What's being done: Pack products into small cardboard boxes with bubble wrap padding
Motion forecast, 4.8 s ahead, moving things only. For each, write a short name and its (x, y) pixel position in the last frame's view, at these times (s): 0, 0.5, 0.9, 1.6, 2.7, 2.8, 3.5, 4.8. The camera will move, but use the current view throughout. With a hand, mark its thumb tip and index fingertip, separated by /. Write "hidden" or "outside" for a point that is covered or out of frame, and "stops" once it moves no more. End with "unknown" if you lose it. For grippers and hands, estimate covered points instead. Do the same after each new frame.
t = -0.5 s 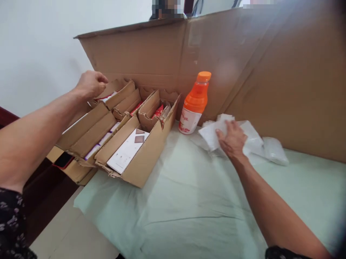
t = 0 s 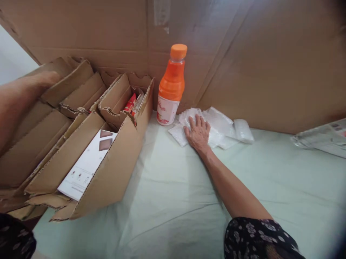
cardboard box holding a white product carton: (92, 165) (92, 165) (92, 165) (93, 177) (210, 197) (210, 196) (204, 168) (206, 170)
bubble wrap strip: hidden (141, 97) (205, 110) (192, 117) stops
right hand: (185, 128)/(189, 118) (210, 135)/(214, 106) (201, 117)/(216, 98) (179, 146)/(178, 135) (233, 244)/(235, 227) (228, 241)/(230, 223) (233, 205)/(228, 200) (238, 208)/(237, 191)

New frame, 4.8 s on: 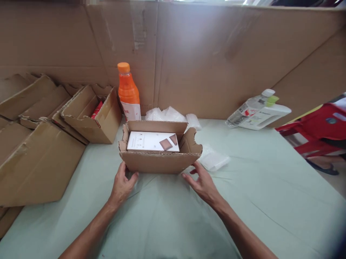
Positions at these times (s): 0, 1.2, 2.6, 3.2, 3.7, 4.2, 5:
cardboard box holding a white product carton: (158, 150) (161, 129) stops
bubble wrap strip: (214, 160) (203, 162) (146, 190) (146, 212) (145, 194) (138, 203) (136, 205)
left hand: (136, 171)/(132, 162) (149, 188)/(145, 177) (123, 241)/(131, 243) outside (136, 185)/(143, 183) (132, 226)/(138, 213) (126, 216)/(127, 202)
right hand: (185, 173)/(186, 162) (217, 165)/(211, 159) (162, 156)/(158, 153) (151, 191)/(147, 180) (156, 229)/(151, 212) (153, 223)/(149, 214) (146, 225)/(138, 217)

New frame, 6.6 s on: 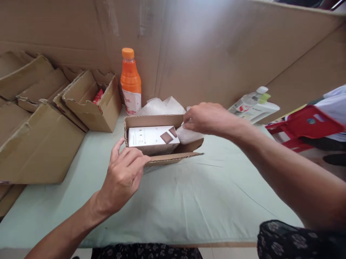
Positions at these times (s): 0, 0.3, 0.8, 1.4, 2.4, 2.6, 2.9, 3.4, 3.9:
cardboard box holding a white product carton: (159, 142) (158, 143) (157, 143) (158, 146) (208, 168) (211, 167) (258, 151) (303, 136) (297, 132)
bubble wrap strip: (188, 135) (182, 136) (176, 132) (179, 134) (229, 168) (229, 166) hidden hidden hidden
left hand: (139, 160)/(151, 160) (138, 169)/(152, 169) (139, 168)/(150, 169) (129, 175)/(120, 155) (163, 175)/(158, 161) (168, 170)/(162, 158) (194, 180)/(199, 163) (188, 190)/(200, 183) (184, 201)/(194, 193)
right hand: (183, 124)/(186, 125) (179, 128)/(179, 129) (176, 128)/(172, 129) (199, 157)/(199, 143) (217, 200)/(217, 164) (215, 192)/(215, 161) unknown

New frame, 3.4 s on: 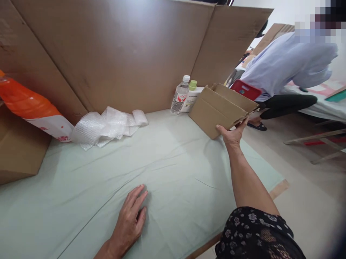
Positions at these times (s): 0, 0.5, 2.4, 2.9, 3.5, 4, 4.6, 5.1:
cardboard box holding a white product carton: (221, 112) (211, 112) stops
cardboard box holding red snack packets: (19, 147) (19, 147) (101, 180) (98, 178) (84, 174) (82, 151) (70, 144) (70, 144)
long bubble wrap strip: hidden hidden (109, 120) (129, 128) (142, 201) (142, 201) (142, 201) (145, 204)
left hand: (141, 206)/(149, 193) (137, 223)/(145, 207) (68, 215)/(65, 213) (68, 214)/(63, 210) (58, 221)/(48, 211) (71, 181)/(66, 173) (121, 250)/(137, 234) (149, 230)/(152, 233)
right hand: (219, 123)/(235, 113) (182, 161)/(184, 153) (125, 125)/(125, 122) (146, 117)/(149, 111) (172, 194)/(172, 184) (119, 161)/(121, 156) (172, 172)/(170, 170) (178, 194)/(174, 187)

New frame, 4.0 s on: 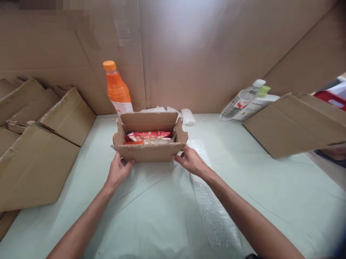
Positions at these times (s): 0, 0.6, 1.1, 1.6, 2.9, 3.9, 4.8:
cardboard box holding red snack packets: (150, 138) (148, 131) (148, 131) (148, 131) (148, 131) (148, 131) (144, 159)
long bubble wrap strip: (211, 198) (211, 198) (215, 203) outside (153, 213) (154, 222) (139, 159)
left hand: (134, 160)/(128, 152) (173, 232)/(190, 226) (199, 228)/(202, 232) outside (145, 223)/(148, 207) (154, 218)/(152, 190) (122, 189)/(131, 187)
right hand: (172, 155)/(173, 151) (229, 182)/(223, 179) (237, 207)/(228, 198) (153, 205)/(144, 195) (161, 234)/(155, 224) (160, 232)/(157, 201) (149, 163)/(148, 164)

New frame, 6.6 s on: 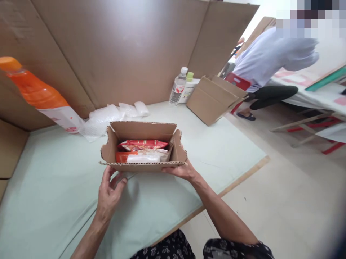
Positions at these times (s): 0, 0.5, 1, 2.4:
cardboard box holding red snack packets: (143, 149) (263, 138) (257, 128) hidden
left hand: (126, 175)/(115, 160) (147, 186)/(147, 169) (147, 188)/(152, 177) outside
right hand: (164, 169)/(175, 136) (256, 151)/(270, 147) (248, 145)/(263, 142) (112, 214)/(101, 196)

